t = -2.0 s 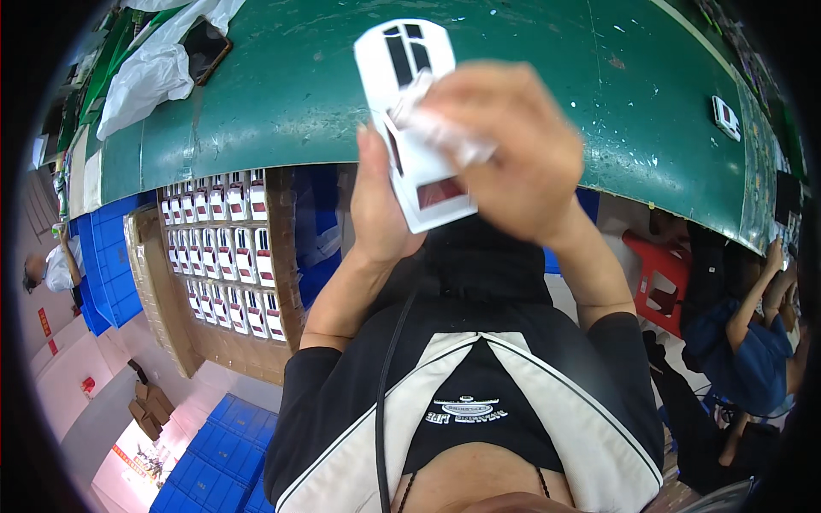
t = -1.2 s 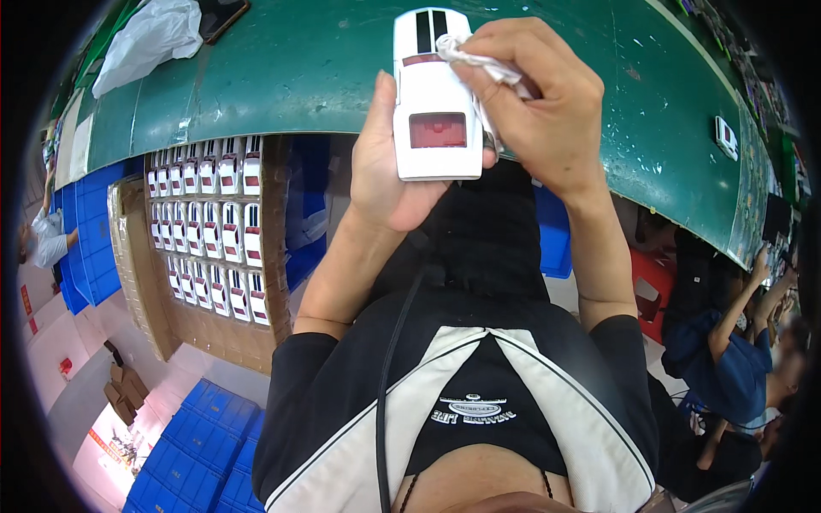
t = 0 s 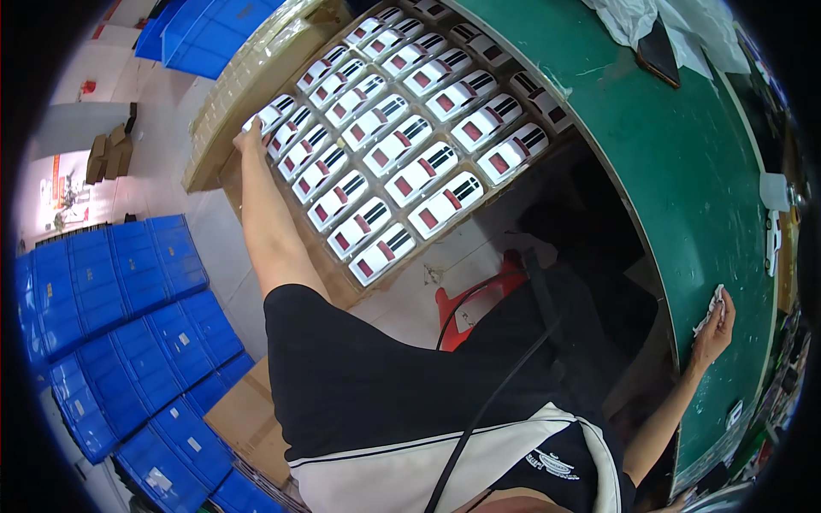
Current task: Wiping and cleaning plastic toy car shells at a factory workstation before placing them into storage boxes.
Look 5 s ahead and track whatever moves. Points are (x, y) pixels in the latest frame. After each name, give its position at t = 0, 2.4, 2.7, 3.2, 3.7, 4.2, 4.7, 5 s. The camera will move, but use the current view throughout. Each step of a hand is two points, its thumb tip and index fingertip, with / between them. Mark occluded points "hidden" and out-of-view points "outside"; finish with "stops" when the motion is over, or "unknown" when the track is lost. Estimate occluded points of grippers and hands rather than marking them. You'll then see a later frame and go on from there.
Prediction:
white wiping cloth: (709, 312) (728, 355) (718, 388) (718, 396) (711, 383) (713, 398) (721, 397) (714, 377)
white toy car with black stripes: hidden (726, 325) (725, 362) (733, 356) (730, 344) (731, 341) (726, 352) (720, 341)
left hand: (260, 115)/(256, 120) (724, 331)/(740, 302) (706, 385)/(738, 329) (736, 386)/(738, 322) (721, 370)/(745, 326) (742, 348)/(733, 320) (732, 311)/(726, 351) (727, 301)/(727, 337)
right hand: (719, 305)/(723, 291) (718, 353)/(739, 334) (704, 381)/(734, 356) (708, 399)/(724, 358) (700, 368)/(740, 358) (721, 377)/(730, 361) (728, 380)/(732, 357) (726, 358)/(721, 346)

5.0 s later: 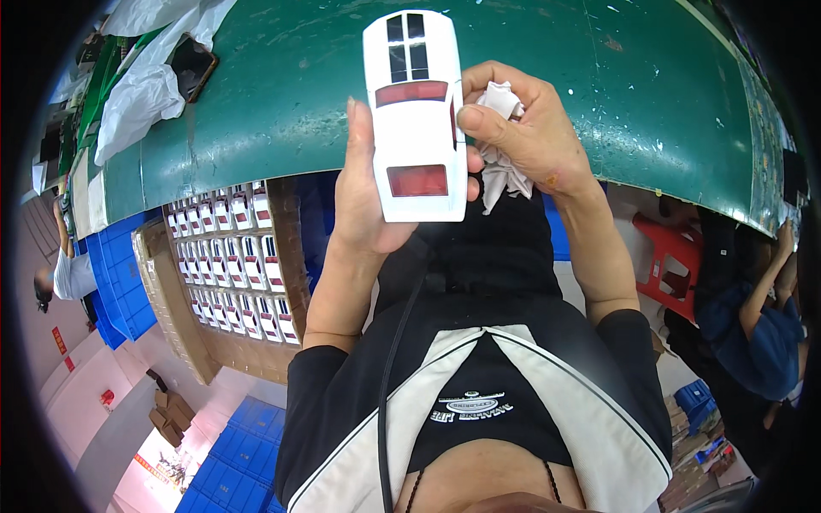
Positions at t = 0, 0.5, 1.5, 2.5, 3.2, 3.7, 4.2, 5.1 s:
white wiping cloth: (502, 141) (422, 126) (395, 142) (465, 65) (463, 95) (509, 97) (517, 76) (476, 123)
white toy car with black stripes: (416, 118) (405, 106) (394, 107) (380, 112) (299, 149) (215, 312) (300, 375) hidden
left hand: (333, 107)/(443, 89) (333, 113)/(409, 74) (339, 148)/(378, 93) (296, 123)/(403, 68) (291, 120)/(347, 86) (215, 323)/(216, 313) (288, 394)/(287, 383) (256, 99)/(231, 51)
right hand: (456, 112)/(453, 107) (443, 131)/(437, 110) (426, 149)/(419, 137) (467, 57)/(461, 42) (445, 69)/(446, 63) (500, 70)/(493, 60) (502, 48)/(501, 37) (474, 87)/(466, 86)

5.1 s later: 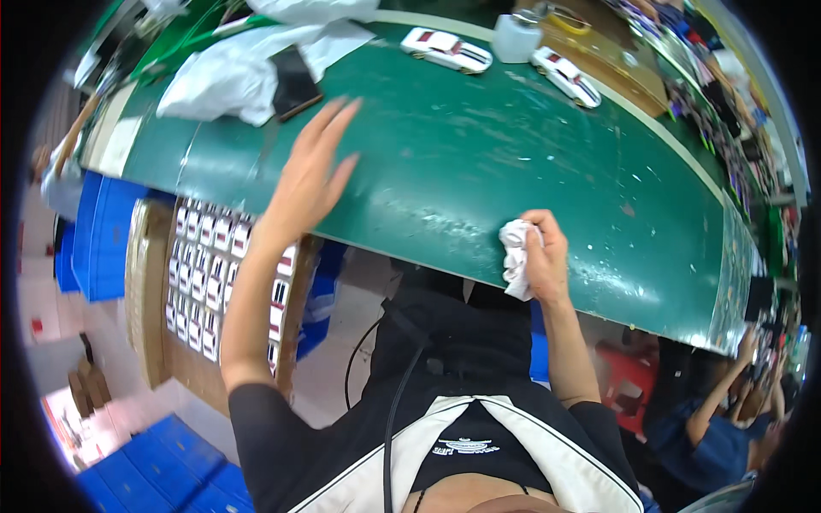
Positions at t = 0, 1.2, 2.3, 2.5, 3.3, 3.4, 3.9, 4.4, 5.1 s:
white wiping cloth: (517, 255) (564, 229) (566, 306) (568, 305) (544, 324) (561, 290) (576, 319) (563, 270) (523, 240)
white toy car with black stripes: (446, 50) (503, 171) (492, 253) (488, 250) (473, 239) (481, 246) (480, 251) (473, 245) (428, 237)
left hand: (352, 160)/(358, 105) (453, 139)/(448, 123) (531, 299)/(512, 230) (522, 283)/(501, 216) (476, 269)/(492, 206) (467, 253)/(499, 213) (430, 232)/(523, 243) (429, 239)/(514, 243) (403, 217)/(461, 209)
right hand: (524, 227)/(518, 224) (545, 230)/(567, 182) (524, 328)/(537, 258) (523, 319)/(547, 254) (539, 294)/(539, 261) (542, 270)/(537, 246) (561, 286)/(541, 253) (582, 248)/(579, 209) (516, 212)/(523, 195)

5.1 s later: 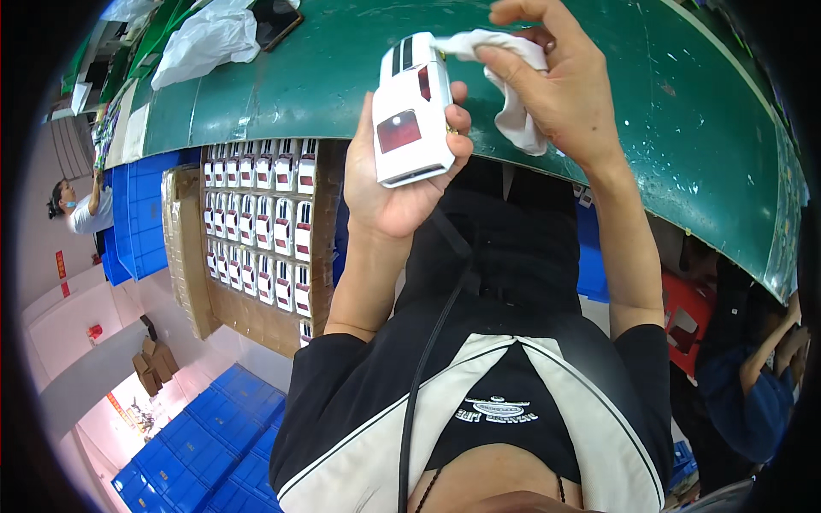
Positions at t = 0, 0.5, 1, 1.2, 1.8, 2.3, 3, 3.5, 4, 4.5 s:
white wiping cloth: (511, 83) (479, 84) (490, 80) (475, 89) (455, 101) (482, 113) (581, 91) (643, 125) (570, 146) (572, 200)
white toy car with black stripes: (413, 110) (301, 202) (269, 344) (288, 343) (288, 336) stops
white toy car with black stripes: outside outside outside outside outside outside (455, 45) (594, 100) (473, 59) (516, 94)
left hand: (373, 91)/(433, 67) (290, 209)/(312, 176) (268, 347)/(272, 342) (283, 348)/(286, 344) (283, 355)/(280, 361) outside (440, 0)/(421, 24) (402, 38)/(396, 33) (434, 41)/(418, 20) (541, 145)/(492, 64)
right hand: (489, 51)/(494, 32) (462, 61)/(466, 52) (475, 62)/(479, 56) (466, 72)/(470, 69) (448, 84)/(449, 79) (485, 78)/(463, 82) (477, 88)/(493, 34) (625, 137)/(630, 98) (507, 90)/(513, 36) (528, 172)/(529, 91)

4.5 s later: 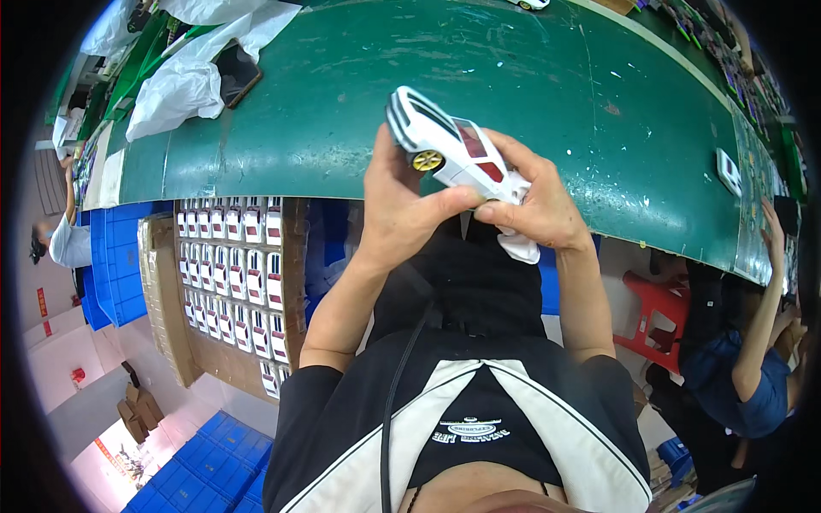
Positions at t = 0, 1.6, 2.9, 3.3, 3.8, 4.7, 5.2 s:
white wiping cloth: (518, 237) (483, 194) (523, 176) (418, 189) (424, 208) (516, 134) (509, 140)
white toy car with black stripes: (455, 147) (418, 134) (405, 164) (409, 161) (408, 158) (254, 379) (260, 367)
left hand: (481, 193)/(434, 119) (413, 161)/(411, 113) (342, 158)/(421, 131) (359, 158)/(420, 126) (360, 143)/(427, 127) (243, 386)/(247, 386) (252, 374)/(254, 386)
right hand: (474, 216)/(473, 137) (442, 200)/(472, 123) (527, 154)/(514, 118) (442, 196)/(429, 175) (443, 206)/(439, 188) (512, 110)/(515, 104) (508, 119)/(508, 112)

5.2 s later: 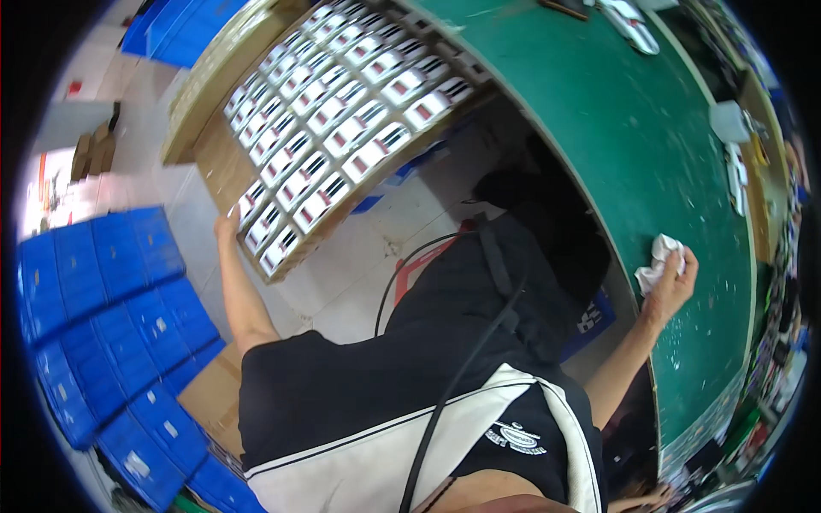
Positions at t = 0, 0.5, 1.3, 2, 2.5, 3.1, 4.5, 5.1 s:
white wiping cloth: (661, 262) (643, 267) (676, 269) (671, 265) (652, 318) (661, 328) (669, 326) (693, 317)
white toy car with black stripes: (248, 204) hidden hidden hidden (493, 288) stops
white toy car with black stripes: (629, 24) (629, 24) (647, 186) (604, 96) (670, 250) (663, 239) (647, 251) (643, 232)
left hand: (240, 206)/(230, 218) (546, 26)/(589, 18) (683, 177)/(653, 155) (645, 92)/(635, 85) (657, 262)/(670, 201) (680, 288)/(689, 237) (662, 216)/(673, 262) (668, 209)/(688, 263)
right hand: (675, 253)/(675, 247) (653, 265)/(656, 245) (643, 219)/(672, 215) (662, 251)/(694, 236) (654, 284)/(684, 258) (656, 302)/(683, 265) (674, 305)/(688, 278) (706, 311)/(717, 295)

